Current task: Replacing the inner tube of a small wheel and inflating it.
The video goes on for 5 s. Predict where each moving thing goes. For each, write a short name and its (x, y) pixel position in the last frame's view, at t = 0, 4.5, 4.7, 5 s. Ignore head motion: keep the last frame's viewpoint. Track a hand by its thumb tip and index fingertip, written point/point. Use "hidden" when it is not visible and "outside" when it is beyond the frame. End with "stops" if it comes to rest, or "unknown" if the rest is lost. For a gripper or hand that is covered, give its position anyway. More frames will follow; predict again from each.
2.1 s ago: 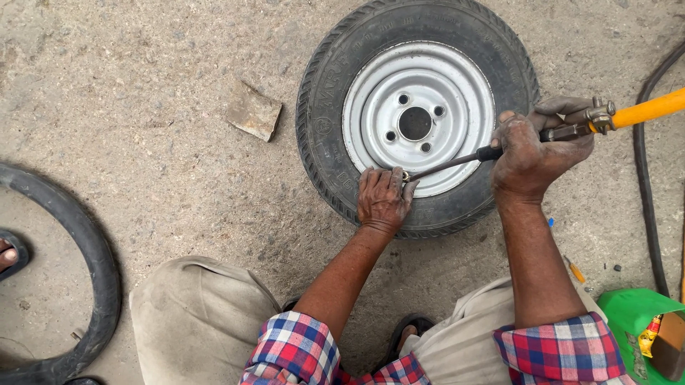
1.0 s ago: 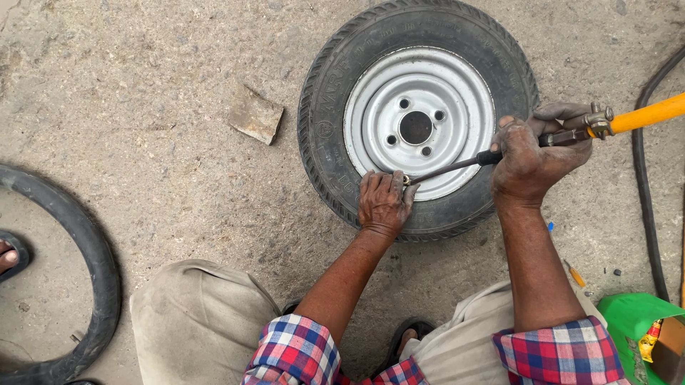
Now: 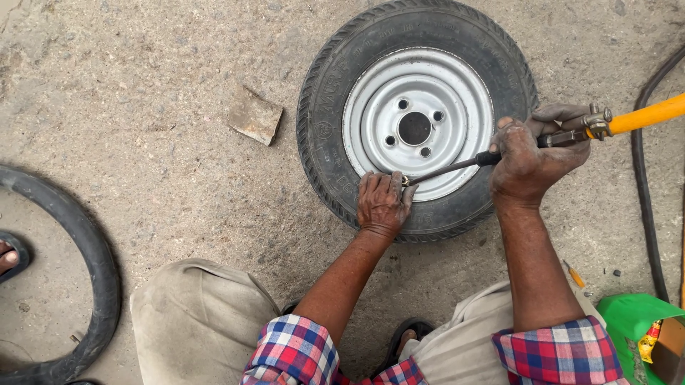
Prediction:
air inflator nozzle on yellow hose: (488, 158) hidden (546, 264) (546, 264)

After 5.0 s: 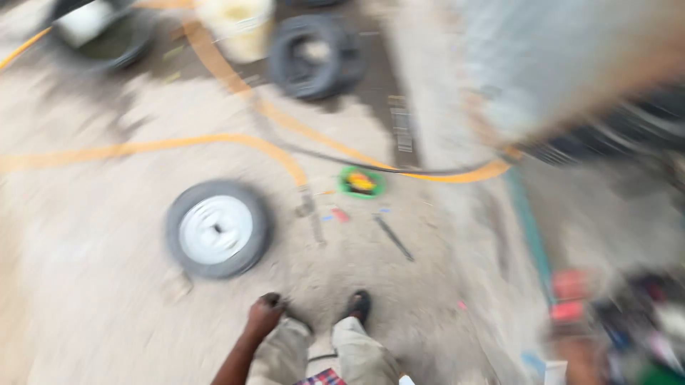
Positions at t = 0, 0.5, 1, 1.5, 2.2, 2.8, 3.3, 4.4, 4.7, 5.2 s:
red dial tire pressure gauge: (568, 302) (271, 225) (255, 212) (230, 226) (228, 237) (233, 229) (227, 230) stops
left hand: (285, 300)/(279, 297) (236, 283)/(227, 286) (247, 248)/(237, 255) (249, 249)/(237, 252) (244, 247)/(238, 245) stops
right hand: (506, 339)/(510, 353) (270, 241)/(269, 237) (251, 225)/(251, 220) (229, 236)/(229, 233) (226, 244)/(226, 243) (231, 238)/(231, 237) (226, 240)/(227, 236) stops

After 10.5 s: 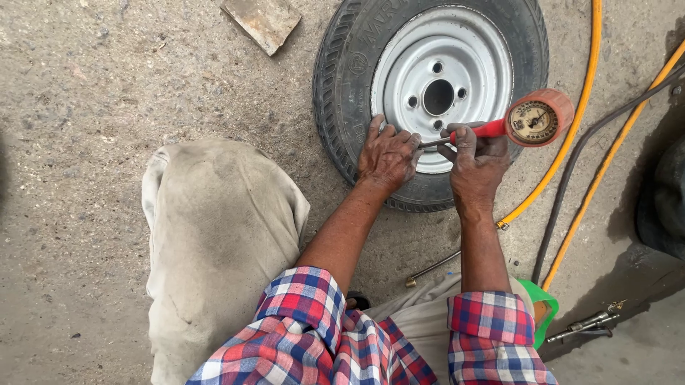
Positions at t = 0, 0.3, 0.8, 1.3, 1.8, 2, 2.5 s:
red dial tire pressure gauge: (496, 128) (493, 129) outside (467, 307) (460, 293) stops
left hand: (418, 156)/(416, 139) (417, 156)/(414, 139) (402, 151)/(403, 132) (405, 156)/(391, 143) (390, 142)/(379, 135) (389, 141)/(381, 134) (388, 143)/(374, 137)
right hand: (462, 128)/(468, 126) (460, 128)/(465, 126) (662, 157)/(652, 158) (443, 301)/(446, 302) (448, 296)/(447, 292) (485, 283)/(484, 279) (520, 302)/(525, 296)

